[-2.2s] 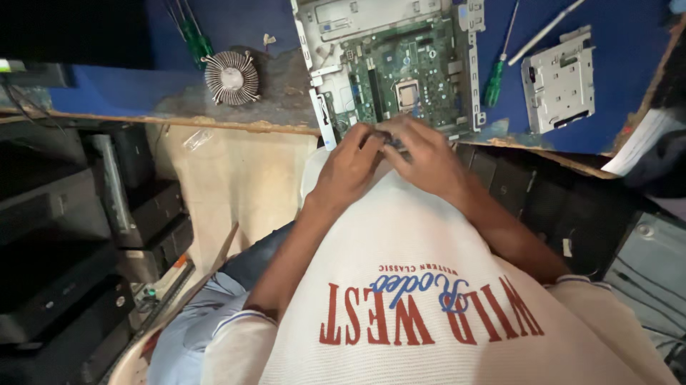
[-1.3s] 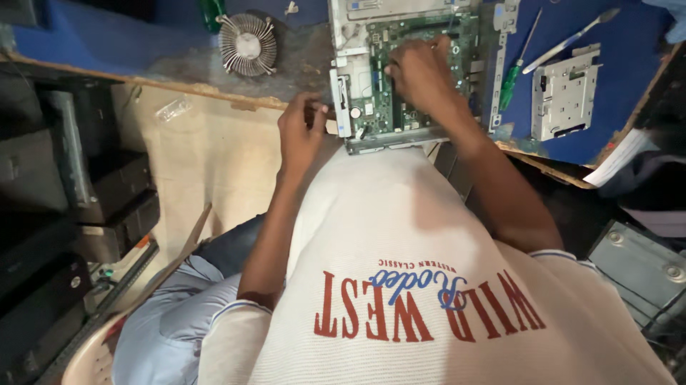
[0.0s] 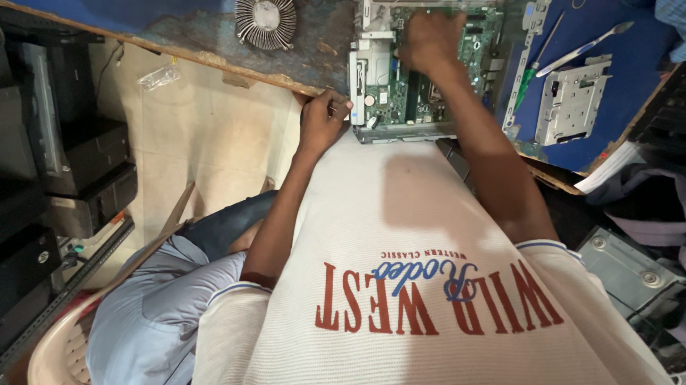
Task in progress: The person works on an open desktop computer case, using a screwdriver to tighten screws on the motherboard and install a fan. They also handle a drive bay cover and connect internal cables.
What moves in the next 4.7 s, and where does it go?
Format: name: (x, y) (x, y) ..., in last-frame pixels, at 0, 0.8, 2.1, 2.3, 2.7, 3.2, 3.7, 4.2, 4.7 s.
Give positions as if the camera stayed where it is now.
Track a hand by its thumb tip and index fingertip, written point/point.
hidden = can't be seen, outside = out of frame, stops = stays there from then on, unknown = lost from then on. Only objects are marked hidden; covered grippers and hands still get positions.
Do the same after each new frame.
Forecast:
white and blue toothbrush: (583, 49) (583, 49) (583, 49) (583, 49) (565, 33) (533, 69) (514, 103) (536, 122) (601, 27)
multicolored power cable with black connectors: hidden hidden hidden hidden outside outside (536, 57) (513, 72) (431, 3)
right hand: (402, 53)/(416, 41) (395, 54)/(402, 50) (539, 102)/(538, 101) (563, 77)/(560, 74) (581, 12)/(604, 15) (549, 83)/(551, 69) (525, 124)/(523, 104) (523, 120)/(521, 104) (582, 31)/(600, 6)

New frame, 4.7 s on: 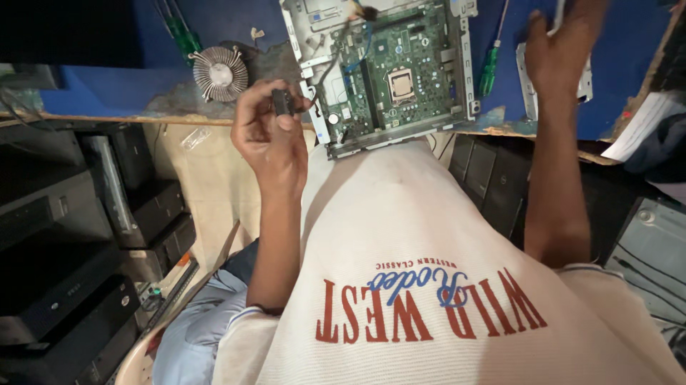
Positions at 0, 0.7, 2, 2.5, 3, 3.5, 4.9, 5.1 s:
white and blue toothbrush: (558, 16) outside stops
multicolored power cable with black connectors: (334, 56) (365, 137) (350, 38) (340, 46) (341, 42) (345, 53) stops
left hand: (289, 113)/(280, 87) (321, 126)/(332, 113) (299, 120)/(297, 113) (294, 126)/(288, 120) (295, 126)/(289, 121) (297, 126)/(290, 119) (303, 116)/(301, 110) (318, 114)/(315, 109)
right hand: (534, 26)/outside (402, 89)/(389, 77) (361, 91)/(351, 89) (362, 84)/(351, 85) (372, 85)/(356, 88) (364, 93)/(362, 92) (394, 103)/(388, 89) (537, 56)/(592, 26)

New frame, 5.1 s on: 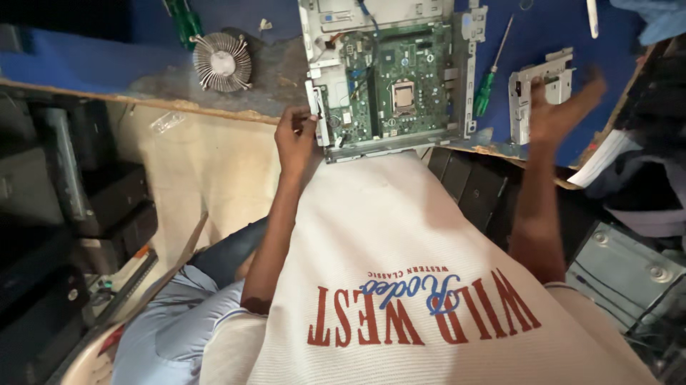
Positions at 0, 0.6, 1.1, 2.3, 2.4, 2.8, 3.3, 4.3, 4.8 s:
open desktop computer case: (386, 71) (386, 71) (386, 71) (386, 71) (386, 71) (386, 71) (389, 84) (405, 78) (405, 78)
metal drive bay bracket: (539, 96) (555, 99) (361, 86) (326, 117) (326, 115) (329, 116) (328, 117) (352, 147) (310, 117)
left hand: (313, 118)/(310, 113) (346, 122)/(344, 104) (365, 111)/(337, 79) (316, 120)/(308, 95) (315, 118)/(308, 96) (320, 119)/(312, 97) (324, 119)/(310, 103) (318, 126)/(327, 111) (312, 109)/(302, 99)
right hand: (525, 84)/(575, 61) (514, 110)/(591, 64) (357, 136)/(407, 50) (448, 101)/(451, 85) (471, 90)/(472, 80) (479, 89)/(484, 77) (453, 97)/(462, 85) (370, 123)/(369, 93) (462, 57)/(513, 31)

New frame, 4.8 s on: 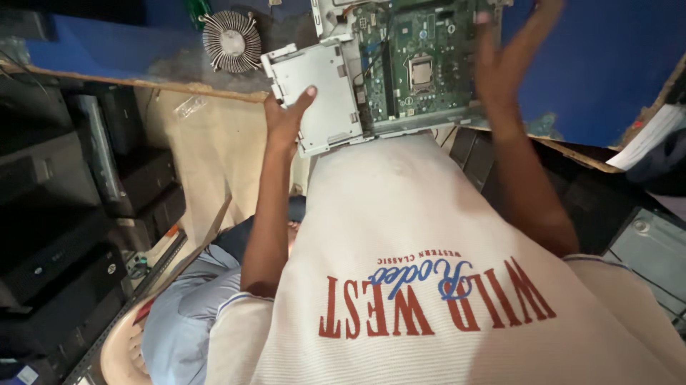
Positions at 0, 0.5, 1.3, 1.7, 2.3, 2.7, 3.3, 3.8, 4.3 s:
open desktop computer case: (401, 49) (401, 50) (398, 52) (399, 53) (398, 52) (399, 50) (393, 60) (400, 63) (400, 63)
metal drive bay bracket: (314, 98) (327, 96) (341, 97) (342, 97) (358, 91) (358, 92) (346, 89) stops
blue SATA data cable: (384, 24) (384, 24) (384, 24) (384, 24) (384, 24) (384, 24) (384, 24) (396, 13) (397, 22)
left hand: (314, 89)/(306, 80) (323, 88)/(315, 79) (340, 90)/(335, 82) (343, 88)/(315, 81) (361, 79)/(311, 59) (353, 84)/(313, 61) (339, 77)/(303, 50) (343, 78)/(308, 50) (345, 79)/(309, 50)
right hand: (477, 26)/outside (470, 43)/(517, 2) (467, 47)/(514, 8) (465, 47)/(511, 8) (460, 50)/(515, 4) (467, 44)/(511, 5) (456, 67)/(494, 44) (388, 28)/(391, 33) (389, 32)/(389, 27)

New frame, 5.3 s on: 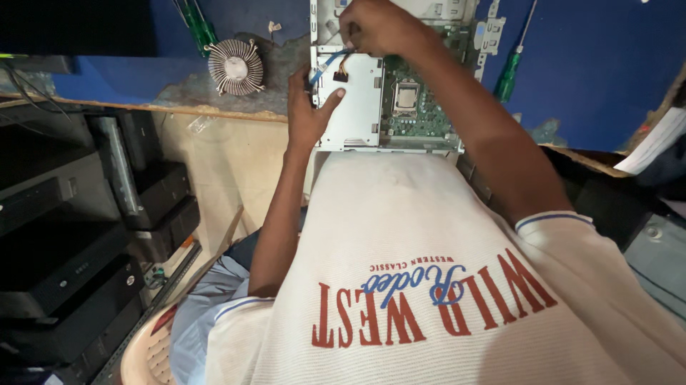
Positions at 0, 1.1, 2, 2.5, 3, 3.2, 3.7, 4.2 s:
multicolored power cable with black connectors: (343, 66) (358, 52) (358, 58) (358, 60) (344, 37) (337, 25) stops
blue SATA data cable: (330, 61) (352, 55) (350, 62) (349, 66) (351, 45) (352, 33) stops
left hand: (343, 93)/(310, 63) (342, 53)/(342, 38) (340, 56)/(338, 58) (336, 44)/(339, 36) (352, 44)/(348, 21) (336, 64)/(317, 38) (337, 87)/(308, 66) (337, 80)/(306, 55)
right hand: (357, 41)/(351, 41) (365, 50)/(365, 44) (368, 62)/(367, 53) (382, 47)/(384, 39) (309, 324)/(323, 298) (364, 315)/(373, 292) (476, 58)/(517, 28) (469, 72)/(500, 47)

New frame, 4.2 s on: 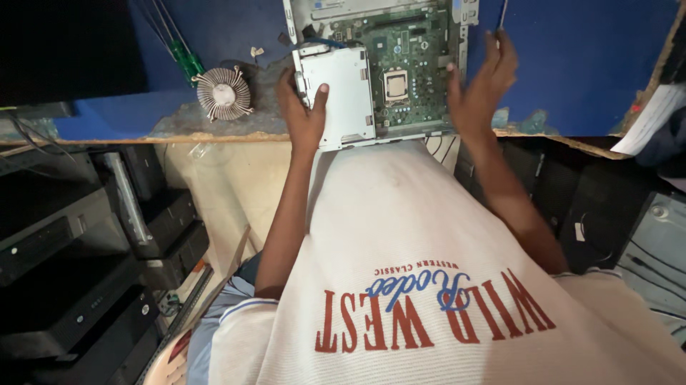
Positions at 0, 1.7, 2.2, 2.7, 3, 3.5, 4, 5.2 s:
CPU cooler fan with round heatsink: (223, 93) (223, 93) (224, 79) (233, 85) (268, 117) (382, 133) (438, 91) (392, 94)
right hand: (452, 67)/(480, 40) (451, 72)/(482, 38) (447, 71)/(478, 35) (443, 68)/(471, 33) (437, 62)/(469, 27) (384, 171)/(389, 95) (441, 122)/(444, 56) (411, 118)/(397, 62)

